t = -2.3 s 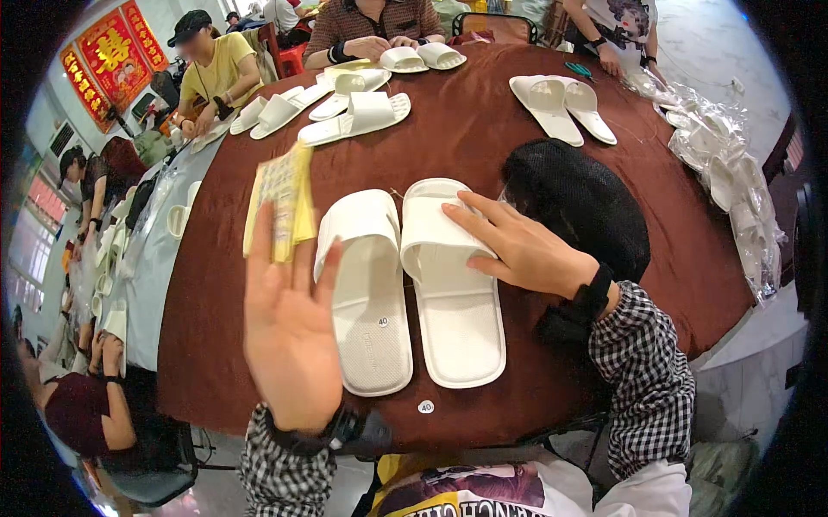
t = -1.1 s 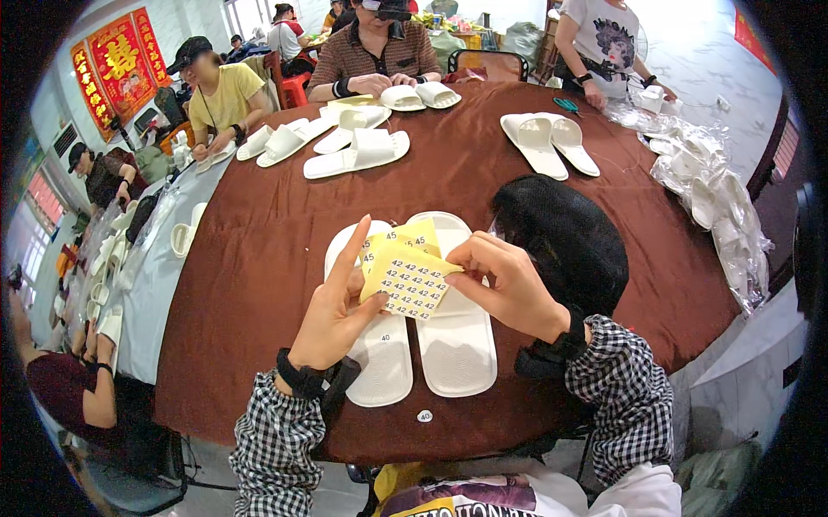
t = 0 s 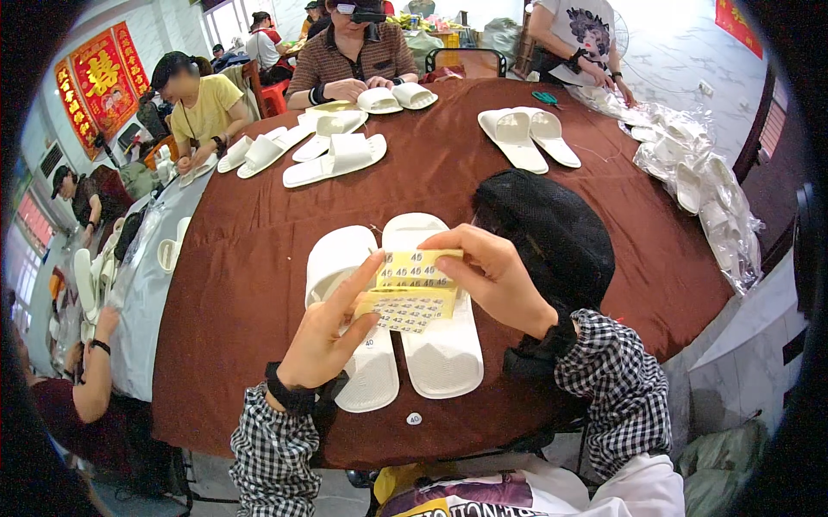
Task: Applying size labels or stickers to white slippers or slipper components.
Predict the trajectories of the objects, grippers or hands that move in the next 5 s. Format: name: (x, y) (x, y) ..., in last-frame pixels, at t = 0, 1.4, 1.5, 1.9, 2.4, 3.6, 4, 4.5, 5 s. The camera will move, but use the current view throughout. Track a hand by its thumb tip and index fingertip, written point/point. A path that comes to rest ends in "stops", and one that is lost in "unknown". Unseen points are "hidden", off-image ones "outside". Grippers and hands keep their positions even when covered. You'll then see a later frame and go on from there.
yellow size sticker sheets: (411, 288) (380, 287) (380, 288) (382, 293) (374, 291) (370, 298) (366, 298) (367, 298) (322, 271)
round size 45 sticker: hidden (413, 305) (414, 306) hidden hidden hidden hidden hidden (440, 286)
left hand: (377, 320)/(372, 247) (375, 299)/(388, 288) (376, 300)/(389, 288) (383, 308)/(393, 292) (392, 315)/(389, 279) (399, 318)/(391, 292) (400, 320)/(391, 291) (397, 318)/(392, 290) (342, 288)/(338, 263)
right hand: (442, 265)/(428, 250) (423, 317)/(422, 294) (423, 317)/(423, 295) (424, 317)/(426, 302) (421, 319)/(418, 294) (421, 316)/(419, 306) (423, 315)/(419, 305) (422, 312)/(421, 303) (448, 288)/(451, 281)

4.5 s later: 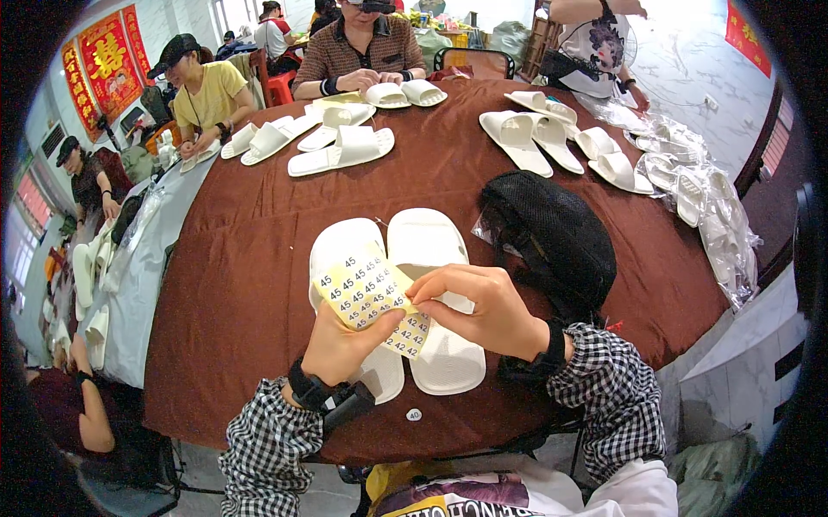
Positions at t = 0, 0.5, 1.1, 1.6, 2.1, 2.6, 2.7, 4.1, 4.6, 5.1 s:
yellow size sticker sheets: (369, 293) (324, 265) (300, 252) (302, 254) (303, 256) (305, 255) (305, 255) (308, 256) hidden hidden
round size 45 sticker: hidden (442, 284) (445, 303) (447, 318) (442, 314) (447, 318) (447, 318) (450, 318) hidden hidden
left hand: (398, 315)/(393, 287) (344, 283)/(339, 257) (320, 264)/(318, 245) stops
right hand: (424, 310)/(423, 300) (451, 287)/(453, 280) (461, 317)/(461, 312) (466, 316)/(466, 308) (452, 313)/(455, 309) (453, 312)/(457, 306) (453, 312)/(458, 306) (475, 323)/(463, 312) (498, 339)/(460, 316) (498, 337)/(455, 318)

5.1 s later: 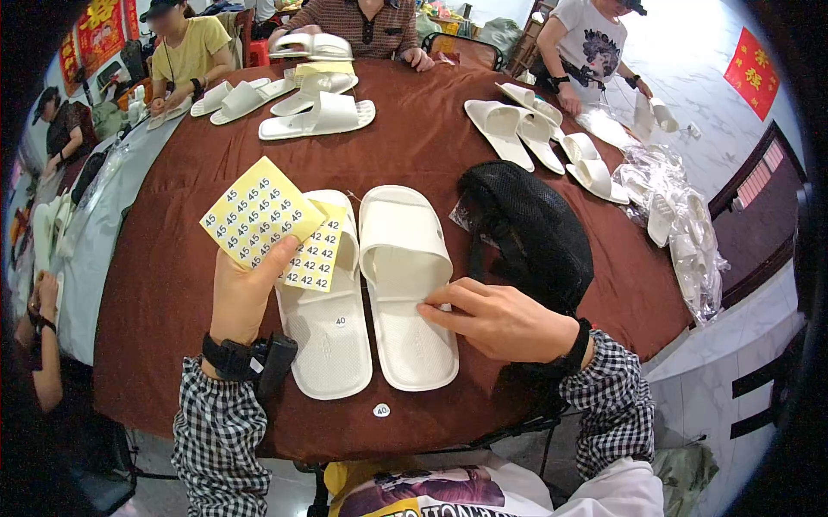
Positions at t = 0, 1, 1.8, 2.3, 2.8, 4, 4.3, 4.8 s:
yellow size sticker sheets: hidden (247, 214) (277, 225) (282, 226) hidden (283, 226) (313, 255) (339, 277)
white slipper: (408, 287) (408, 287) (408, 287) (413, 283) (416, 281) (426, 262) stops
right hand: (471, 331)/(429, 307) (471, 323)/(432, 307) (388, 327)/(373, 318) (375, 332)/(373, 327) (372, 321)/(367, 317) (450, 252)/(454, 244) (436, 266)/(439, 249) (387, 313)/(387, 299)

